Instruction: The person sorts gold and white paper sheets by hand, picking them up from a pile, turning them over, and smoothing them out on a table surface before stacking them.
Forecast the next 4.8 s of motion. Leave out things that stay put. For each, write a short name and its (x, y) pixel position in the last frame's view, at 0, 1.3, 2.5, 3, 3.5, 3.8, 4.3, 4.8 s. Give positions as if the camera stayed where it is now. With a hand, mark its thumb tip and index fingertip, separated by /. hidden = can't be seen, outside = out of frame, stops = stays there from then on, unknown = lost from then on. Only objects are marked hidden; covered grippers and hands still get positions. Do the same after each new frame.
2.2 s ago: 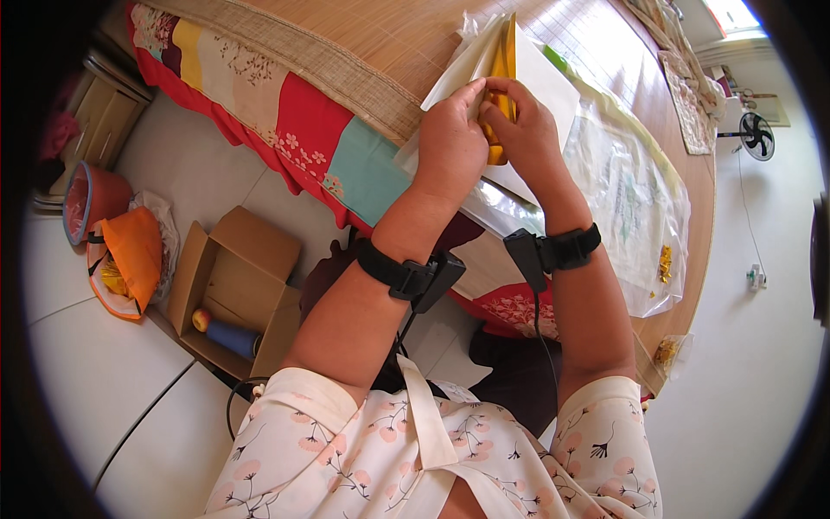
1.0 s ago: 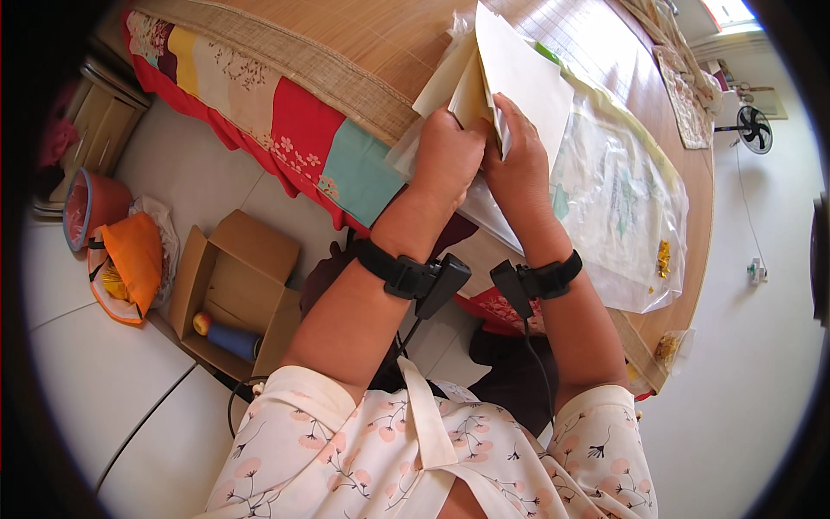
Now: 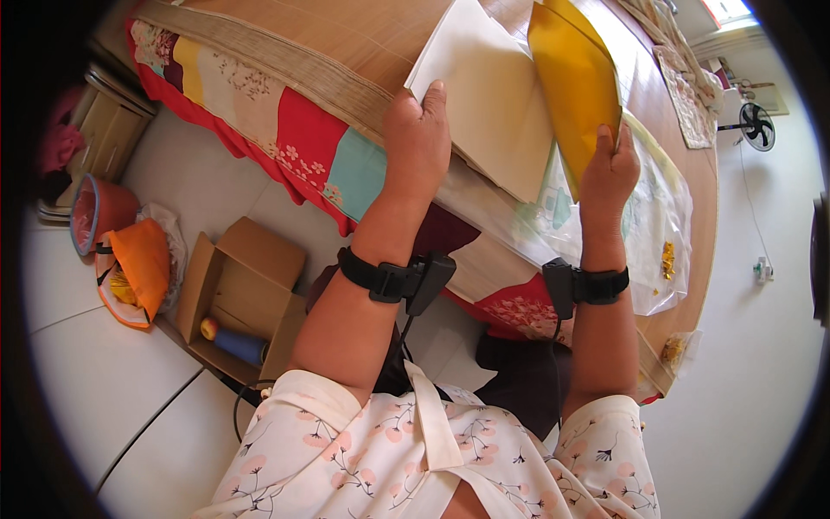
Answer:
thin stack of gold-and-white paper sheets: (575, 80) (610, 171) (717, 234) (614, 229) (596, 254) (589, 256) (580, 254) (585, 262)
pile of white-backed paper sheets: (482, 97) (465, 97) (475, 97) stops
left hand: (438, 84)/(436, 100) (419, 99)/(404, 88) (567, 171)/(570, 146) (582, 197)/(583, 219) (591, 211)/(584, 200) (583, 210)/(578, 203) (578, 224)/(571, 205) (578, 224)/(571, 203)
right hand: (604, 126)/(612, 106) (622, 227)/(615, 192) (735, 261)/(733, 256) (609, 289)/(621, 254) (579, 304)/(590, 270) (572, 310)/(584, 278) (557, 337)/(580, 304) (581, 329)/(555, 313)

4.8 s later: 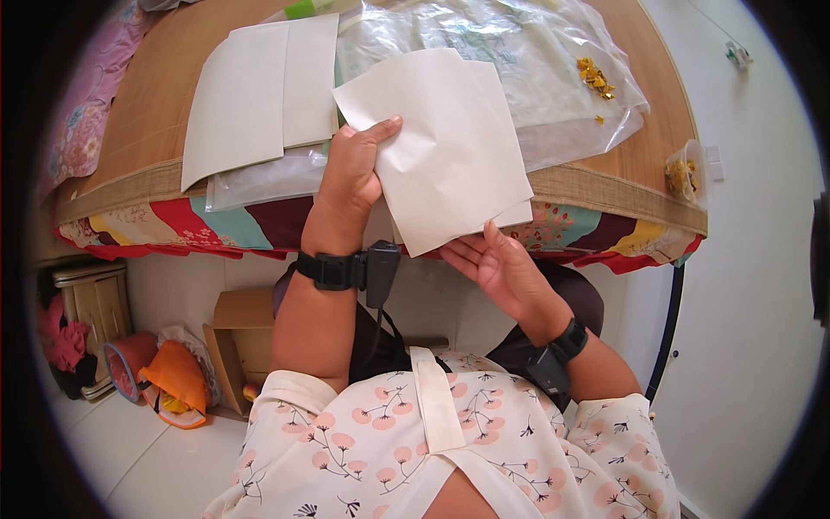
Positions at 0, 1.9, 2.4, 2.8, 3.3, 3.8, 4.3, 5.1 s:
thin stack of gold-and-white paper sheets: (444, 145) (475, 116) (487, 92) (488, 132) (481, 100) (471, 117) (472, 108) (488, 143)
left hand: (400, 117)/(394, 102) (409, 121)/(407, 88) (425, 120)/(417, 89) (413, 147)/(425, 119) (421, 129)/(415, 104) (425, 124)/(411, 109) (419, 125)/(406, 108) (420, 120)/(433, 95)
right hand: (486, 220)/(458, 218) (570, 126)/(556, 102) (577, 122)/(575, 96) (581, 138)/(580, 112) (558, 95)/(554, 80) (537, 111)/(532, 85) (540, 114)/(538, 83) (565, 115)/(558, 106)

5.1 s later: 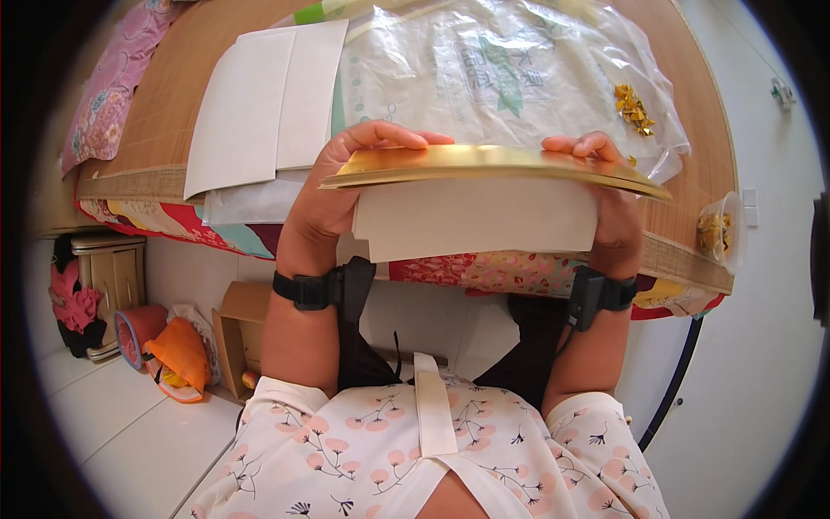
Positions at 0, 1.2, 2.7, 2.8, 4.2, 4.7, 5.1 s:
thin stack of gold-and-white paper sheets: (482, 195) (476, 188) (473, 79) (473, 79) (504, 117) (505, 144) (462, 187)
left hand: (401, 164)/(423, 130) (378, 179)/(388, 136) (422, 125)/(411, 113) (420, 128)/(410, 118) (400, 136)/(400, 112) (329, 151)/(323, 100) (356, 197)/(352, 163)
right hand: (585, 164)/(578, 152) (576, 175)/(571, 154) (539, 137)/(540, 122) (536, 136)/(536, 123) (609, 147)/(611, 134) (609, 176)/(612, 167) (564, 193)/(568, 173)

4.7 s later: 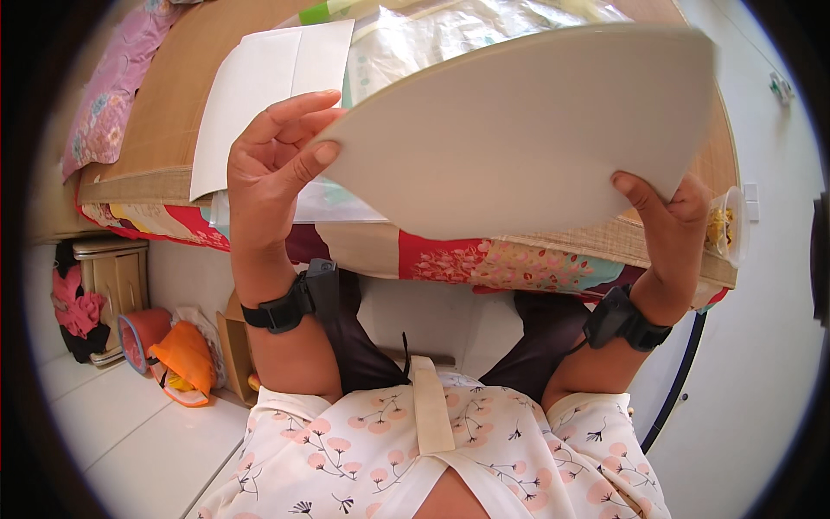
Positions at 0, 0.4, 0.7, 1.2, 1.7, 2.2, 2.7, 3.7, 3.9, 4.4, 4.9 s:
thin stack of gold-and-white paper sheets: (519, 140) (478, 183) (459, 167) (466, 77) (478, 63) (481, 56) (494, 57) (463, 122) (460, 119) (461, 116) (468, 112)
left hand: (343, 147)/(335, 96) (372, 193)/(366, 159) (385, 196)/(385, 178) (397, 127)/(382, 104) (419, 108)/(415, 93) (427, 122)/(425, 116) (429, 122)/(429, 120) (419, 147)/(418, 124) (415, 143)/(418, 122) (422, 148)/(422, 124) (427, 150)/(422, 109)
right hand: (619, 170)/(620, 162) (577, 187)/(580, 168) (554, 184)/(559, 149) (535, 141)/(536, 129) (542, 123)/(545, 116) (523, 129)/(519, 127) (545, 122)/(540, 117) (534, 141)/(516, 119) (531, 149)/(516, 122) (530, 147)/(520, 121) (533, 144)/(536, 103)

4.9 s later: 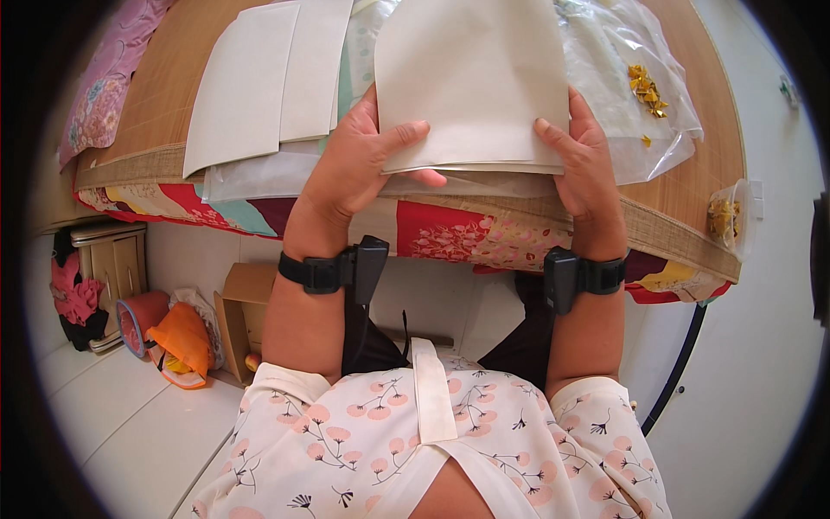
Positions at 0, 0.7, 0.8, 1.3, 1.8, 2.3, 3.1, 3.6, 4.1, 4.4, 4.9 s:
thin stack of gold-and-white paper sheets: (472, 83) (446, 86) (434, 86) (442, 67) (505, 74) (499, 121) (490, 70) (478, 52) (470, 34) (486, 36) (490, 33)
left hand: (428, 119)/(423, 79) (366, 75)/(362, 48) (362, 74)/(355, 44) (375, 78)/(361, 44) (380, 99)/(362, 48) (400, 128)/(421, 75) (390, 91)/(387, 66) (374, 65)/(363, 60) (413, 83)/(413, 75) (403, 75)/(403, 76) (406, 82)/(402, 87)
right hand: (540, 118)/(544, 78) (550, 136)/(549, 89) (555, 122)/(554, 74) (571, 99)/(565, 72) (645, 126)/(651, 92) (641, 149)/(639, 109) (617, 87)/(626, 72) (584, 96)/(589, 84) (535, 98)/(537, 88) (551, 93)/(547, 90) (545, 95)/(541, 95)

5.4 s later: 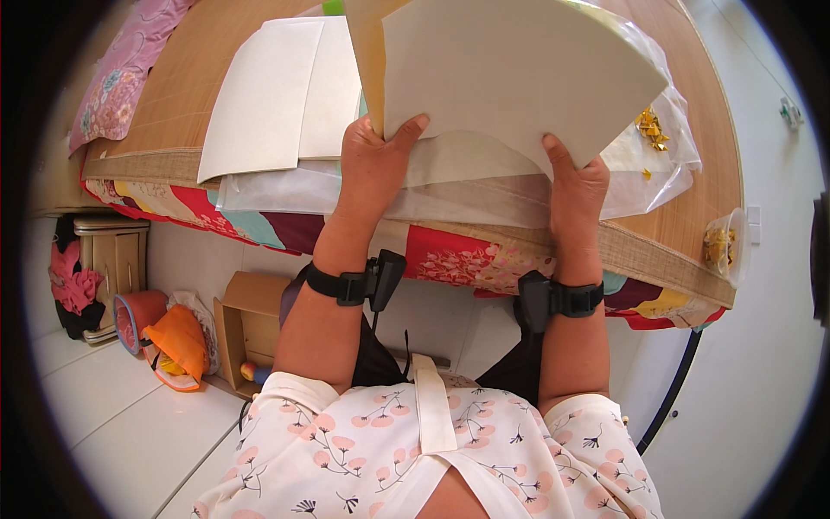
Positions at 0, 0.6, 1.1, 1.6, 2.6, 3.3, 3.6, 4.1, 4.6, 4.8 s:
thin stack of gold-and-white paper sheets: (499, 73) (513, 113) (482, 149) (503, 94) (492, 189) (483, 118) (497, 93) (499, 59) stops
left hand: (425, 116)/(423, 116) (397, 107)/(384, 74) (418, 125)/(378, 54) (393, 106)/(372, 96) (420, 124)/(434, 99) (433, 135)/(434, 123) (439, 116)/(426, 94) (444, 104)/(441, 107) stops
right hand: (548, 134)/(546, 134) (609, 158)/(609, 160) (591, 171)/(586, 147) (617, 162)/(624, 116) (573, 146)/(544, 111) (544, 131)/(540, 119) (547, 130)/(551, 118) (534, 128)/(531, 133) (533, 129)/(527, 130) (539, 128)/(535, 124)

